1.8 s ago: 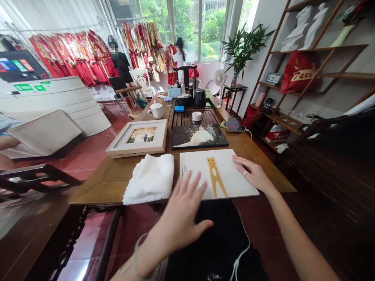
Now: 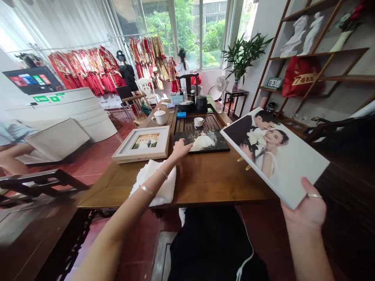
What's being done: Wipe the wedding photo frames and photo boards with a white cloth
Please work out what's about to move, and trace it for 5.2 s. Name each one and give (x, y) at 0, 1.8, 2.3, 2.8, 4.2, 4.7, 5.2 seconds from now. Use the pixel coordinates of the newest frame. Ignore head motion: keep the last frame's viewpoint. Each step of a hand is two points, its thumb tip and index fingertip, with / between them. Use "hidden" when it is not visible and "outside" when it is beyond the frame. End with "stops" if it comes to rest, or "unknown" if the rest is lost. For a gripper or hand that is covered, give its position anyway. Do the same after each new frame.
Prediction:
folded white cloth: (156, 183) (156, 183) (156, 183) (156, 183) (148, 181) (140, 180) (154, 179)
white wedding photo board: (272, 155) (212, 130) (197, 142) hidden (197, 142) stops
dark wedding photo board: (201, 141) (222, 182) (219, 185) (217, 181) (211, 177) stops
left hand: (192, 147)/(184, 142) (202, 194)/(189, 181) (201, 195)/(188, 177) (205, 194)/(180, 175) (139, 171)/(137, 172) (126, 179)/(123, 179) (153, 180)/(151, 168)
right hand: (299, 178)/(297, 170) (231, 126)/(225, 125) (210, 133)/(206, 133) unknown

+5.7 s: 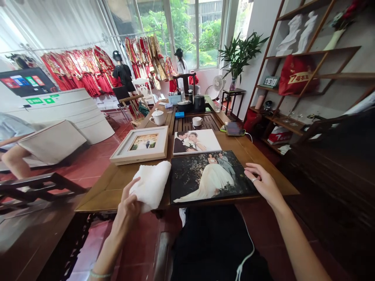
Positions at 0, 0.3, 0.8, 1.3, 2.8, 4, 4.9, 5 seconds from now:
folded white cloth: (149, 185) (148, 187) (152, 179) (175, 174) (175, 172) (183, 165) (184, 167) (184, 164)
left hand: (138, 197)/(144, 196) (147, 205)/(153, 206) (143, 198)/(148, 198) (172, 193)/(177, 197) (173, 189)/(179, 192) (186, 175)/(192, 157) (191, 176)/(190, 159) (191, 172)/(190, 156)
right hand: (245, 170)/(244, 166) (242, 167)/(242, 162) (238, 167)/(237, 164) (232, 165)/(233, 156) (232, 166)/(225, 160) stops

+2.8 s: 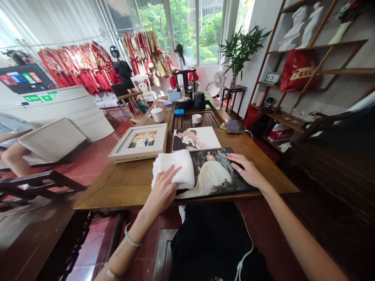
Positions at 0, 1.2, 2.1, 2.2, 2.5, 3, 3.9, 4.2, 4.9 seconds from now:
folded white cloth: (174, 169) (182, 162) (183, 164) (183, 161) (187, 171) (186, 177) (185, 174) (184, 182) (204, 163)
left hand: (172, 186)/(178, 189) (185, 173)/(191, 154) (190, 174)/(190, 156) (190, 169)/(189, 153) (192, 179)/(194, 160) (192, 190)/(194, 167) (191, 186)/(194, 165) (189, 197)/(194, 173) (212, 173)/(213, 155)

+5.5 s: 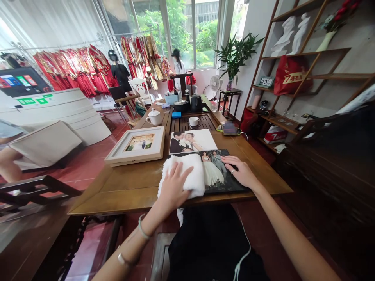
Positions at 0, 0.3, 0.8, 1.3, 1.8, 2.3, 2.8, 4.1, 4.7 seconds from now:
folded white cloth: (182, 176) (200, 157) (217, 187) (208, 169) (216, 151) (212, 174) (194, 174) (177, 161) (179, 192)
left hand: (187, 189)/(192, 168) (209, 166)/(208, 151) (226, 199)/(223, 172) (220, 182)/(215, 162) (212, 156)/(222, 149) (222, 189)/(222, 168) (202, 187)/(202, 166) (183, 169)/(184, 155) (177, 214)/(191, 183)

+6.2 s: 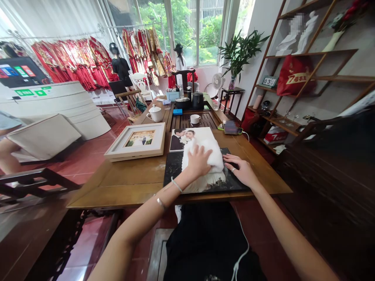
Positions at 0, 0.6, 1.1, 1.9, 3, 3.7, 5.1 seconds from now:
folded white cloth: (202, 156) (206, 166) (220, 189) (209, 156) (182, 154) (187, 181) (182, 166)
left hand: (209, 166)/(212, 151) (206, 178)/(218, 165) (233, 209)/(230, 181) (208, 164)/(218, 155) (185, 162)/(190, 148) (190, 196)/(197, 172) (182, 177)/(191, 159)

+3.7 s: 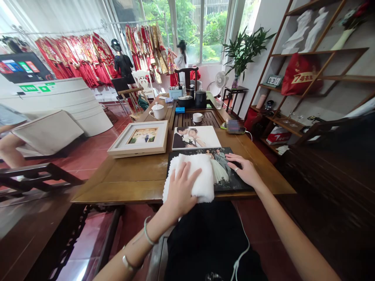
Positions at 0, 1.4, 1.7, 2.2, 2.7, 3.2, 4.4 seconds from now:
folded white cloth: (189, 179) (184, 164) (188, 149) (197, 183) (200, 156) (205, 157) (217, 148)
left hand: (192, 194)/(200, 171) (184, 175)/(194, 158) (190, 157)/(195, 144) (199, 202)/(208, 175) (206, 166)/(209, 150) (213, 168)/(214, 153) (211, 154)/(223, 147)

